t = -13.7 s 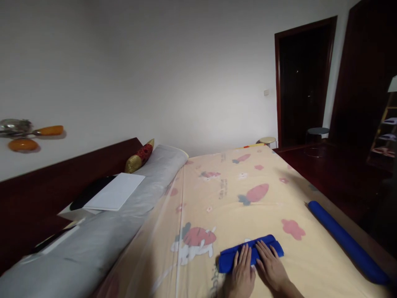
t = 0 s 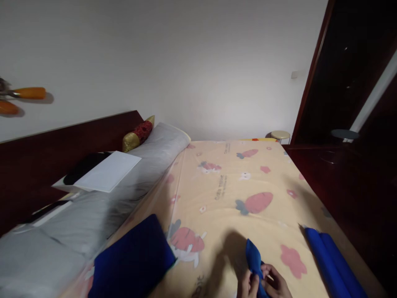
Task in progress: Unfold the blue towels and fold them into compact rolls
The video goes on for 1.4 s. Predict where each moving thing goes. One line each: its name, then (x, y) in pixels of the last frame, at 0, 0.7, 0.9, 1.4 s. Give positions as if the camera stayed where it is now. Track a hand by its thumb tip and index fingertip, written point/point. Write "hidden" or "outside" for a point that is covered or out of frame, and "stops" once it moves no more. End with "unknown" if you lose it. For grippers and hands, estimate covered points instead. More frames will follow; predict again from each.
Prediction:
blue towel: (255, 267) outside outside outside
left hand: (257, 278)/(255, 272) outside outside outside
right hand: (262, 283)/(260, 273) outside outside outside

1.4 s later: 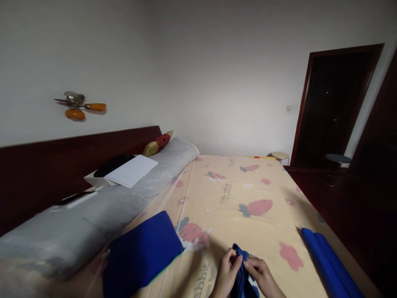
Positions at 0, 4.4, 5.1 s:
blue towel: (243, 273) (235, 287) (252, 269)
left hand: (244, 254)/(239, 262) (205, 259)/(202, 258) (194, 239)/(187, 239)
right hand: (246, 262)/(247, 276) outside (328, 266)/(328, 259)

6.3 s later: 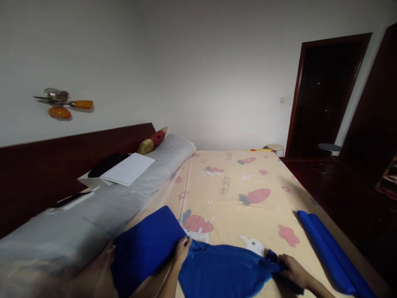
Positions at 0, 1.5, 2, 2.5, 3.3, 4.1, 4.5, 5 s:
blue towel: (226, 270) (229, 241) (238, 249) (246, 263) (240, 222) (242, 245) (243, 248) (241, 249)
right hand: (285, 276)/(278, 271) (301, 227)/(298, 228) (339, 229)/(339, 230) (325, 229)/(332, 232) (308, 231)/(305, 232) (322, 271)/(324, 281) (319, 273)/(318, 280) (286, 270)/(283, 253)

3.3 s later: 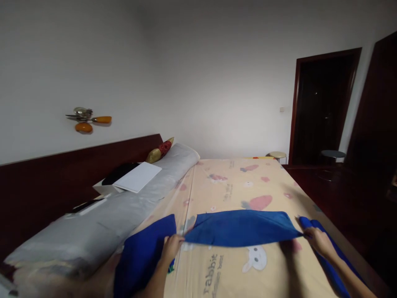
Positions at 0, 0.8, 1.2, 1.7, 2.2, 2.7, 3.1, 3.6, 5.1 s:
blue towel: (242, 228) (245, 253) (246, 256) stops
left hand: (181, 243)/(184, 241) (172, 279)/(176, 280) (171, 279)/(175, 282) unknown
right hand: (308, 236)/(305, 237) (324, 277)/(326, 288) (322, 280)/(321, 288) (289, 278)/(286, 261) (296, 277)/(297, 258) (251, 255)/(253, 242) (242, 242)/(240, 231) (282, 234)/(284, 223) (273, 236)/(276, 227)

